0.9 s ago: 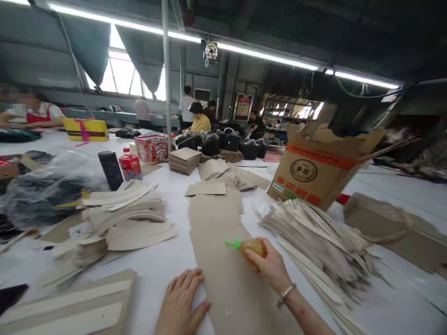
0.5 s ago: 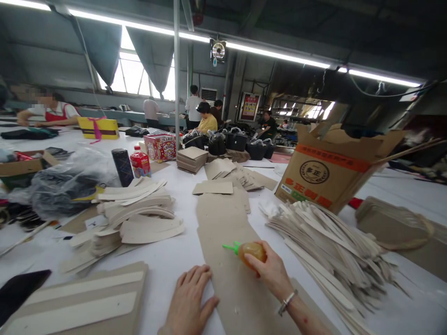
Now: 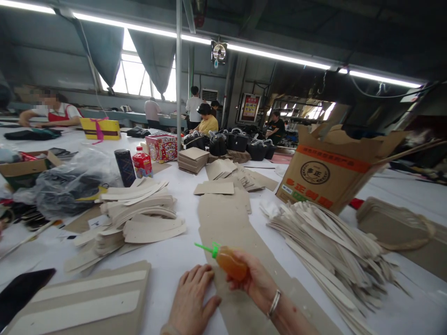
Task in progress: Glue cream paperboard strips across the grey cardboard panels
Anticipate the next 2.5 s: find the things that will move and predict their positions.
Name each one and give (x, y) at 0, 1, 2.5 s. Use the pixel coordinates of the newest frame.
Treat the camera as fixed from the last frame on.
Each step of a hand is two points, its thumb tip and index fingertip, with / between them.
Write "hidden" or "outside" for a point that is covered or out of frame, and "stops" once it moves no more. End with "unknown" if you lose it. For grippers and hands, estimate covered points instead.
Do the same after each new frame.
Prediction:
amber glue bottle with green nozzle: (230, 262) outside (282, 295)
right hand: (235, 250)/(228, 254) outside/(366, 320) (281, 296)/(284, 282)

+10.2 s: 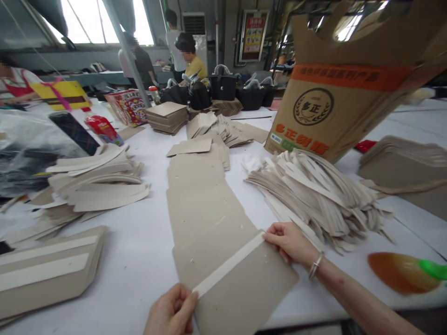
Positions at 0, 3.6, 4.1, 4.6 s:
cream paperboard strip: (229, 264) (239, 258) stops
right hand: (262, 235)/(269, 241) (292, 221)/(287, 225) (287, 221)/(284, 224) (296, 217)/(292, 218)

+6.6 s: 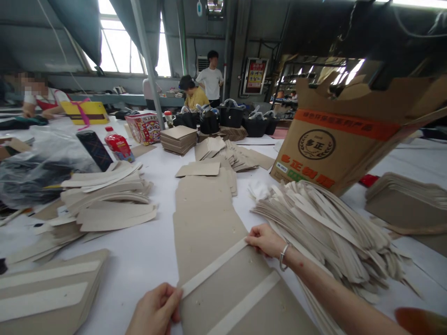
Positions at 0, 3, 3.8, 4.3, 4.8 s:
cream paperboard strip: (214, 266) (223, 258) stops
bunch of cream paperboard strips: hidden hidden (209, 285) (199, 302) (157, 334)
right hand: (246, 239)/(253, 243) (285, 214)/(282, 219) (231, 293)/(228, 284) (216, 304)/(211, 297) outside/(189, 292)

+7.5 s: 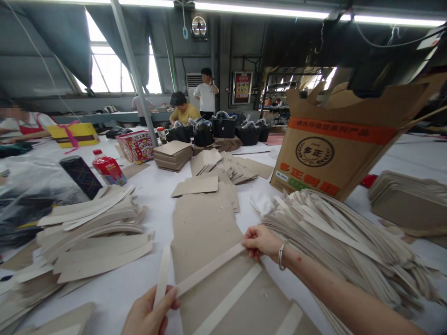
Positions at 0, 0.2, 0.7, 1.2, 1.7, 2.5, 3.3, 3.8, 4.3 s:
cream paperboard strip: (210, 268) (208, 260) (210, 257) (209, 258) (208, 258) (211, 255) (208, 259) stops
cream paperboard strip: hidden hidden hidden hidden hidden hidden hidden (170, 263) (169, 249)
bunch of cream paperboard strips: (163, 277) (163, 267) (165, 264) (169, 260) (166, 260) (167, 262) (165, 264) (168, 277) (141, 273)
left hand: (177, 286)/(176, 306) (178, 275)/(175, 297) (177, 274)/(176, 289) (181, 272)/(175, 296) (179, 272)/(174, 295) (175, 275)/(175, 289) (175, 274)/(173, 280) (176, 280)/(176, 282) (157, 273)/(156, 284)
right hand: (240, 244)/(246, 242) (237, 238)/(244, 237) (234, 235)/(243, 237) (237, 235)/(242, 236) (234, 235)/(242, 236) (237, 235)/(243, 237) (194, 239)/(195, 241) (162, 242)/(167, 241) (175, 229)/(183, 226)

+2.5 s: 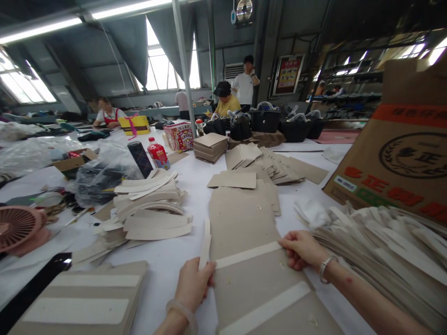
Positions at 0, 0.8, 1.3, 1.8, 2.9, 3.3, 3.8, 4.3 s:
cream paperboard strip: hidden hidden (208, 250) (210, 237) (237, 226) stops
bunch of cream paperboard strips: (205, 248) (203, 249) (205, 261) (185, 251) (204, 224) stops
left hand: (212, 262)/(211, 275) (212, 262)/(209, 265) (213, 268)/(212, 268) (200, 256)/(196, 266) (213, 230)/(210, 241) stops
right hand: (278, 241)/(285, 245) (233, 233)/(233, 235) (202, 228)/(206, 228) (217, 219)/(224, 218) (268, 218)/(273, 221) stops

